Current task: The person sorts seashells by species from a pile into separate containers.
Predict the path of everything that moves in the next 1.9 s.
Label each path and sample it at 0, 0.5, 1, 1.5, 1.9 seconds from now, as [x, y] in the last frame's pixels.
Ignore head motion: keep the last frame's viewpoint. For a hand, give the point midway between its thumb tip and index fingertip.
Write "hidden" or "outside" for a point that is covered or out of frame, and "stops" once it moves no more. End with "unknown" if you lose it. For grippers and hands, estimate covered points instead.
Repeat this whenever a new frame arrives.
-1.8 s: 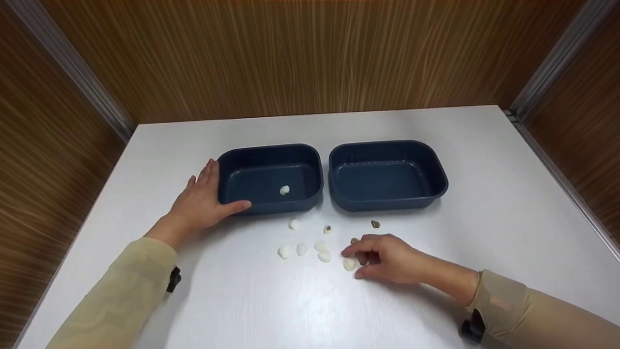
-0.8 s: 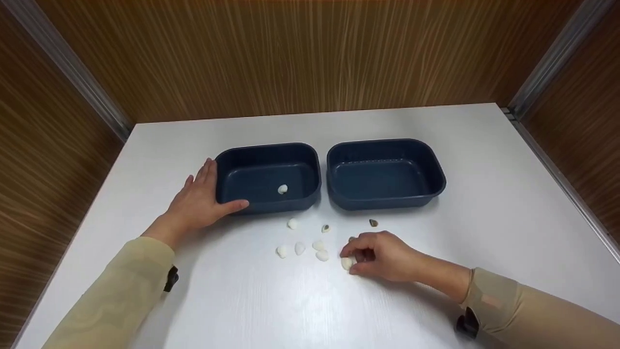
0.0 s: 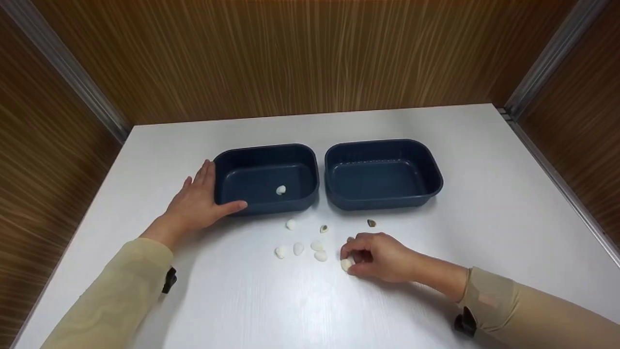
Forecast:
white clam shell: [346, 264] [351, 266] [355, 265] [339, 213] [317, 175]
right hand: [351, 264] [358, 266] [361, 264] [344, 214] [324, 176]

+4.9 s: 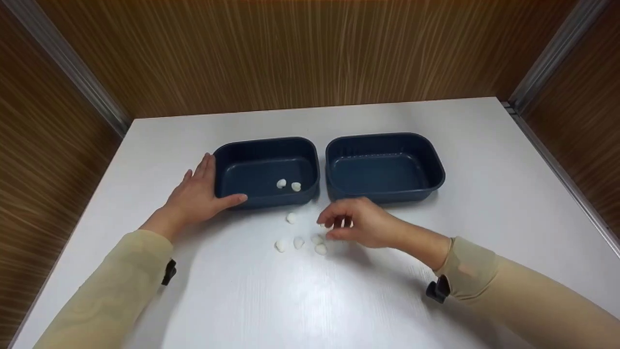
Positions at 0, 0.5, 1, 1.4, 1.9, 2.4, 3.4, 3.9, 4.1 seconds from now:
white clam shell: [321, 249] [321, 249] [321, 249] [319, 249] [318, 252] [318, 252] [319, 256] [320, 239] [320, 222]

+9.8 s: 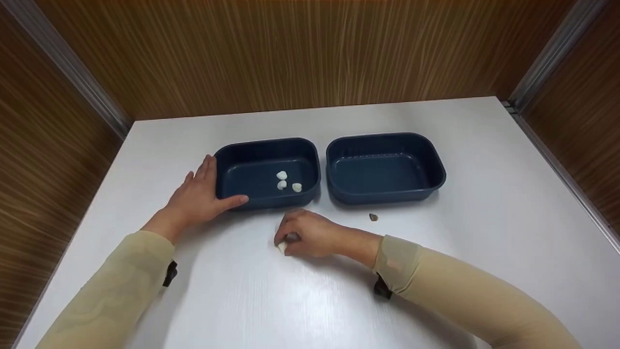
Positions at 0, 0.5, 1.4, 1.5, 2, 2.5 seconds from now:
white clam shell: [282, 247] [282, 247] [282, 243] [282, 244] [283, 245] [276, 226]
right hand: [288, 245] [288, 246] [288, 244] [287, 244] [290, 243] [282, 229]

